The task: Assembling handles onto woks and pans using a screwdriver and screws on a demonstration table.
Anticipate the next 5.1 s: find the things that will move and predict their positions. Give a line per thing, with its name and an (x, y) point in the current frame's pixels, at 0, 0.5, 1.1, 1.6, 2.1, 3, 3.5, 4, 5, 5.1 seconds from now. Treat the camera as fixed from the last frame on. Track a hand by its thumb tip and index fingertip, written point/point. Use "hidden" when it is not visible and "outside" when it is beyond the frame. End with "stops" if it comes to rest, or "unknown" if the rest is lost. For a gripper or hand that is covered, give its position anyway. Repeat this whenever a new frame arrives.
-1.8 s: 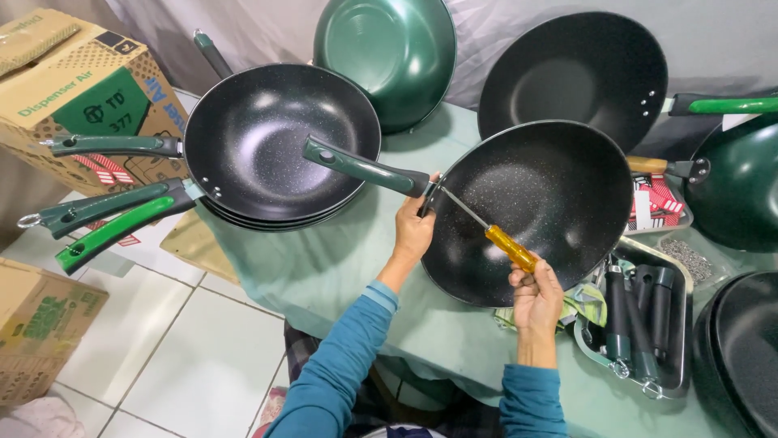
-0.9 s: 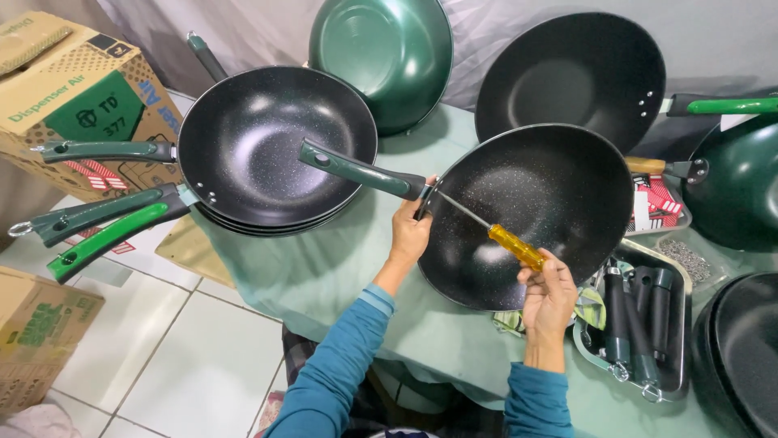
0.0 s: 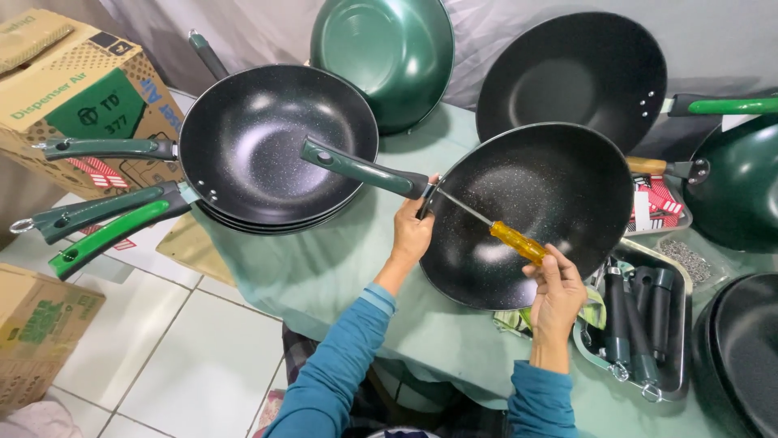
left hand: (432, 211)/(439, 180) (430, 210)/(440, 181) (429, 212)/(438, 181) (431, 212)/(439, 180) (430, 213)/(438, 181) (430, 214)/(439, 185) (430, 214)/(440, 190) (429, 212)/(439, 188) (431, 211)/(442, 200) (431, 211)/(442, 201)
right hand: (548, 259)/(551, 246) (547, 259)/(547, 244) (542, 260)/(549, 242) (549, 256)/(545, 244) (551, 252)/(553, 239) (560, 235)/(558, 228) (556, 243)/(560, 223) (553, 242)/(554, 227) stops

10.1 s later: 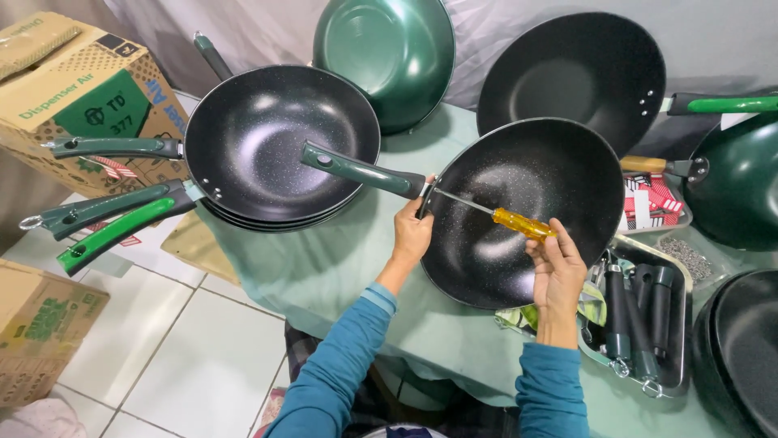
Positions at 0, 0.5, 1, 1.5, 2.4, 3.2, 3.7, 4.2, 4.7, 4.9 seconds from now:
yellow-handled screwdriver: (502, 217) (501, 220) (500, 221) (499, 227) (490, 237) (496, 231) (489, 237) (493, 257) stops
left hand: (429, 209)/(440, 197) (430, 211)/(439, 195) (428, 213)/(436, 196) (424, 219)/(434, 210) (422, 227)/(432, 212) (424, 219)/(436, 217) (427, 218)/(436, 203) (435, 219)/(443, 209) (434, 242)/(423, 214) (427, 243)/(420, 212)
right hand: (549, 236)/(554, 221) (552, 238)/(553, 224) (554, 238)/(556, 228) (550, 244)/(549, 238) (534, 260)/(534, 247) (546, 249)/(547, 235) (533, 256)/(529, 244) (528, 266)/(523, 255) stops

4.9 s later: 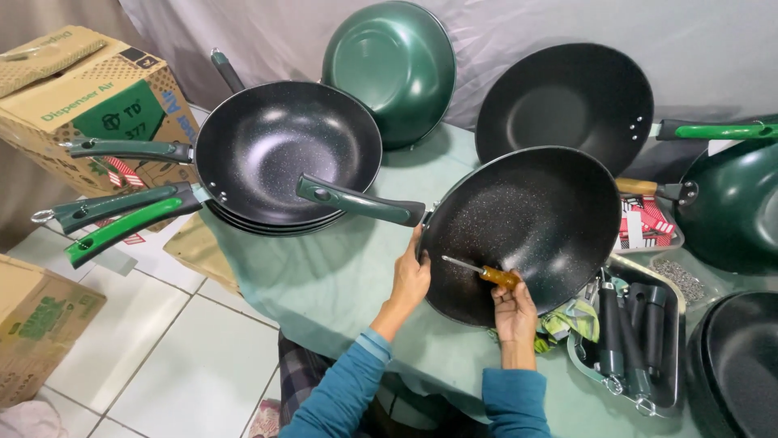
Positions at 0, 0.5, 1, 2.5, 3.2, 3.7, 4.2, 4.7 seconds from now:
yellow-handled screwdriver: (487, 274) (482, 257) (484, 254) (493, 253) (496, 239) (485, 245) stops
left hand: (424, 253)/(419, 222) (423, 251)/(416, 219) (422, 253)/(416, 223) (421, 255)/(415, 225) (424, 233)/(422, 200) (416, 239)/(413, 208) stops
right hand: (523, 282)/(516, 271) (524, 275)/(520, 264) (528, 273)/(524, 261) (547, 269)/(543, 257) (538, 268)/(549, 249) (534, 263)/(523, 253) (531, 265)/(531, 251) (530, 264)/(531, 250)

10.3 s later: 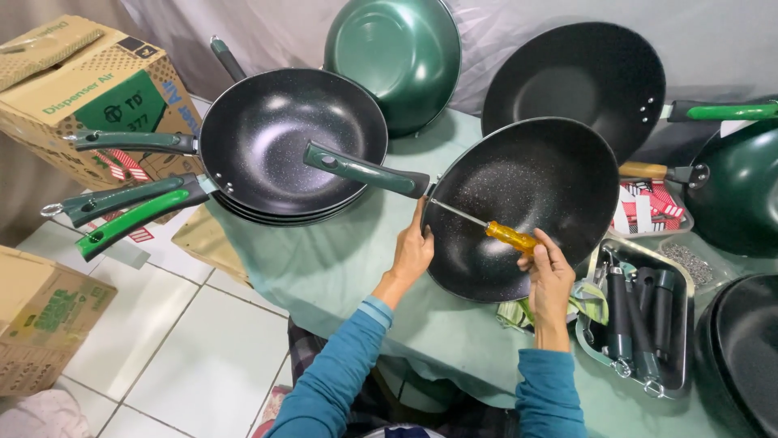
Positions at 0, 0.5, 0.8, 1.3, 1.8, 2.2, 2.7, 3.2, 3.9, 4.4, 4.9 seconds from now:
black speckled wok with dark green handle: (521, 209) (521, 208) (522, 209) (519, 208) (519, 206) (507, 203) (496, 201) (497, 204) (503, 206) (510, 215) (505, 228)
yellow-handled screwdriver: (494, 230) (493, 232) (495, 230) (496, 228) (492, 230) (546, 265) (604, 314) (570, 289) (564, 295) (559, 301) hidden
left hand: (426, 231)/(421, 199) (426, 230)/(422, 198) (426, 230)/(421, 199) (425, 231)/(421, 200) (425, 231)/(421, 200) (418, 235)/(410, 204) (414, 242)/(399, 208) (414, 243)/(400, 208) (419, 243)/(410, 214) (421, 232)/(415, 199) (407, 193)/(401, 167)
right hand: (539, 246)/(539, 231) (548, 245)/(536, 235) (537, 250)/(546, 229) (544, 239)/(540, 229) (539, 247)/(535, 237) (597, 295)/(596, 290) (626, 353)/(629, 356) (549, 312)/(561, 302) (531, 166)/(545, 137) (536, 132)/(561, 124) (596, 185)/(605, 178)

